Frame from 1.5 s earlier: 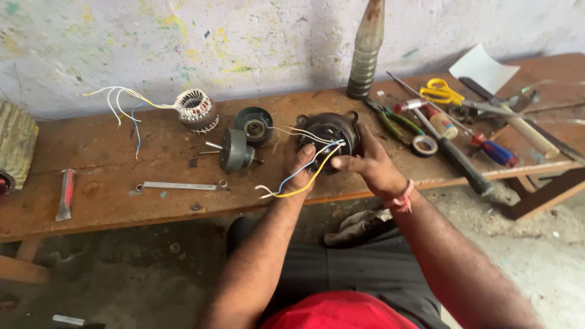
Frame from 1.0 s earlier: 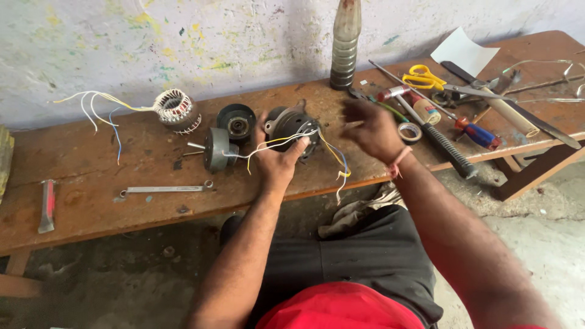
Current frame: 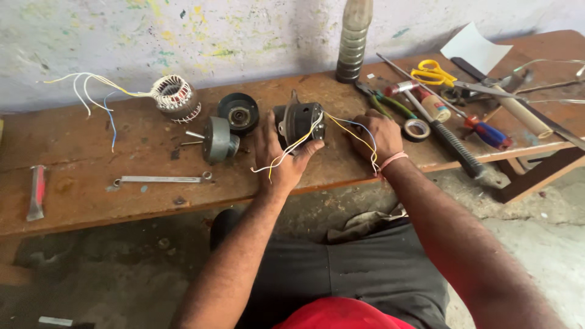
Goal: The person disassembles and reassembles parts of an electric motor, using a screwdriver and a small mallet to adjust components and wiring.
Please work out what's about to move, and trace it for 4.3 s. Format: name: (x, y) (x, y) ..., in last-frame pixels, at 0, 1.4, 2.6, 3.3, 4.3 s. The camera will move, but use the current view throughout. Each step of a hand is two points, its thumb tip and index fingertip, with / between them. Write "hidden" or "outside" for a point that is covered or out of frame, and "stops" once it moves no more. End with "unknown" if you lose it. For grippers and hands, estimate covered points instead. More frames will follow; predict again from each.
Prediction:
black electric motor with wires: (300, 124) (304, 127) (311, 136) (307, 134) (299, 127)
left hand: (322, 147)/(269, 112) (304, 115)/(295, 109) (341, 106)/(334, 106) (343, 99)/(323, 89) (296, 139)/(268, 121)
right hand: (347, 131)/(351, 127) (321, 138)/(323, 134) (318, 148)/(324, 146) (317, 147)/(324, 145) (326, 129)/(325, 123)

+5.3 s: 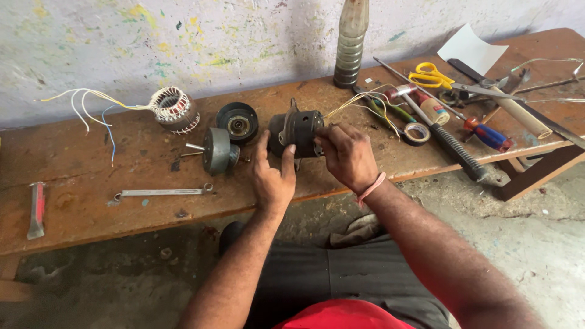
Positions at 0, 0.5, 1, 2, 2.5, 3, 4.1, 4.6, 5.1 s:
left hand: (292, 149)/(268, 132) (296, 147)/(270, 130) (293, 146)/(267, 131) (294, 147)/(267, 131) (294, 149)/(266, 132) (292, 150)/(265, 133) (284, 123)/(256, 103) (305, 103)/(297, 109) (301, 104)/(284, 124)
right hand: (319, 139)/(320, 133) (321, 131)/(330, 135) (310, 134)/(320, 141) (308, 131)/(321, 139) (316, 136)/(328, 135) (308, 130)/(319, 136) (375, 130)/(378, 133) (356, 128)/(359, 126) (333, 131)/(328, 124)

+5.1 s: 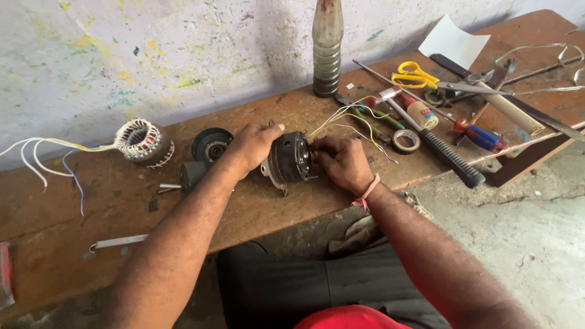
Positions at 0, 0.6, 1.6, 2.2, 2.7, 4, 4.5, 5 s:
right hand: (320, 154)/(314, 146) (314, 141)/(322, 150) (314, 150)/(312, 143) (317, 155)/(314, 149) stops

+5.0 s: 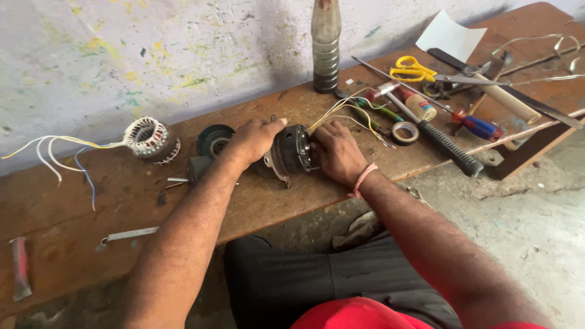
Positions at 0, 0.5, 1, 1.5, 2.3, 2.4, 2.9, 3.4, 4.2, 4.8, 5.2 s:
left hand: (282, 122)/(274, 135) (282, 121)/(274, 133) (262, 126)/(244, 118) (295, 179)/(249, 152) (291, 180)/(249, 149) stops
right hand: (315, 147)/(314, 141) (342, 133)/(344, 125) (361, 134)/(364, 127) (329, 163)/(326, 155) (321, 173)/(320, 165) (318, 173)/(318, 166) (315, 165)/(326, 167) (319, 174)/(318, 167) (314, 171)/(324, 168) (316, 167)/(324, 167) (325, 170)/(318, 162)

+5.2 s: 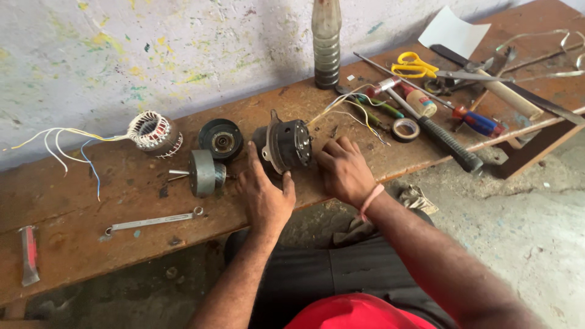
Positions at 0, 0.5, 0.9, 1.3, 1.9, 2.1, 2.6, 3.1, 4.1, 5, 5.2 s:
right hand: (324, 167)/(317, 159) (323, 170)/(318, 156) (325, 181)/(321, 169) (323, 176)/(322, 168) (320, 184)/(317, 173) (323, 182)/(320, 171) (319, 186)/(320, 176) (320, 186)/(319, 175) (320, 184)/(320, 171) (316, 174)/(312, 165) (315, 173)/(322, 169)

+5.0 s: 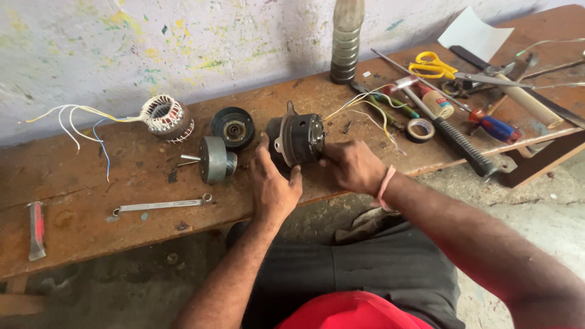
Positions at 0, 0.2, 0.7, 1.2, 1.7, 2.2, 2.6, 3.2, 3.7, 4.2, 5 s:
black electric motor with wires: (295, 140) (293, 139) (297, 148) (302, 141) (308, 137) (306, 142) (286, 140) (294, 139) (296, 141) stops
small red-headed mallet with black grip: (440, 122) (440, 122) (434, 131) (461, 134) (382, 204) (385, 206) (457, 121) (451, 116) stops
left hand: (299, 170)/(264, 136) (298, 171)/(257, 135) (323, 134)/(280, 111) (311, 138)/(289, 124) (309, 134)/(299, 116) (304, 141)/(298, 117) (248, 139)/(273, 123) (254, 137)/(286, 122) (260, 136)/(288, 123) (259, 137)/(286, 124) (259, 135)/(291, 125)
right hand: (325, 164)/(321, 156) (324, 164)/(330, 160) (439, 150)/(452, 131) (441, 155)/(454, 136) (364, 205)/(368, 200) (368, 207)/(372, 206) (452, 126)/(451, 110) (332, 143)/(332, 142) (344, 136)/(339, 153) (350, 135)/(340, 153) (344, 131)/(344, 154)

